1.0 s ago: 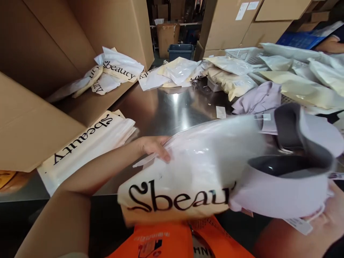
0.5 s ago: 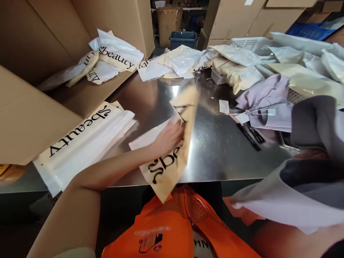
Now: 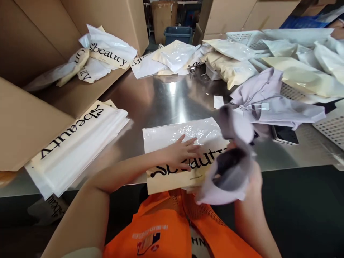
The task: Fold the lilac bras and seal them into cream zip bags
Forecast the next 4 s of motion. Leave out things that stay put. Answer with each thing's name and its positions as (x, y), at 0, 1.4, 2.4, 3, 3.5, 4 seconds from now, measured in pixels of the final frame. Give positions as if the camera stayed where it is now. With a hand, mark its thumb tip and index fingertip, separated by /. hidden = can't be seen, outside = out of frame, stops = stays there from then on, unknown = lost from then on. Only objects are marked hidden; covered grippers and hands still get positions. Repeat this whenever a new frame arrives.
lilac bra: hidden hidden (229, 170) outside (194, 149) (190, 146)
cream zip bag with logo: (183, 154) (186, 150) (183, 157) (203, 122) (181, 144) (181, 144)
left hand: (192, 168)/(200, 157) (72, 167)/(81, 168) (162, 135)/(162, 123) (181, 130)/(189, 137) (193, 211)/(196, 196) (179, 156)/(183, 155)

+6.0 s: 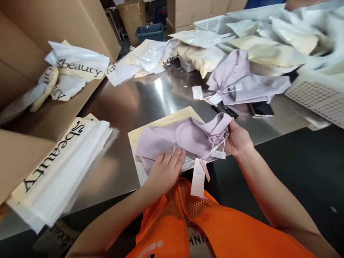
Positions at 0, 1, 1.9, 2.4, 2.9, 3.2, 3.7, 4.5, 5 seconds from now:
lilac bra: (182, 140) (172, 139) (177, 139) (185, 139) (179, 142) (178, 143) (176, 142) (176, 145) (174, 145)
left hand: (173, 167)/(177, 159) (95, 124)/(81, 129) (136, 119)/(131, 121) (182, 150)/(181, 154) (179, 168)/(173, 175) (186, 167)/(184, 171) (186, 154)/(188, 151) (179, 152)/(178, 155) (184, 164)/(185, 164)
right hand: (237, 113)/(220, 118) (231, 121)/(235, 108) (283, 88)/(276, 94) (255, 107)/(241, 113) (204, 146)/(195, 135) (203, 149)/(194, 138) (203, 150)/(194, 140) (203, 149)/(194, 144) (203, 150)/(193, 145)

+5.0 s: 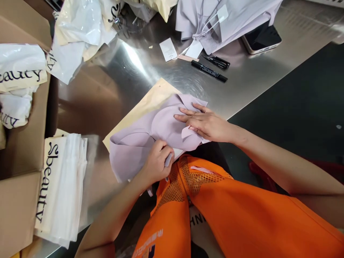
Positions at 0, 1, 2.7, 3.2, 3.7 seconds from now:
lilac bra: (155, 135) (154, 134) (159, 137) (173, 132) (142, 153)
left hand: (172, 152)/(175, 151) (171, 157)/(174, 158) unknown
right hand: (190, 129)/(177, 126) (190, 128)/(178, 128) (291, 19)/(286, 22) outside/(295, 3) (140, 181)/(117, 153)

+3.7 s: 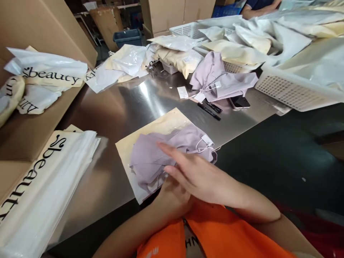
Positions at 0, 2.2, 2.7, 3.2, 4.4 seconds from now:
lilac bra: (164, 152) hidden (205, 174) (199, 172) (175, 133)
cream zip bag with logo: (160, 149) (164, 150) (168, 143) (170, 143) (165, 132)
left hand: (192, 186)/(198, 180) (171, 162)/(163, 168) (174, 150)/(173, 159) (175, 168)/(180, 163) (158, 133)/(160, 120)

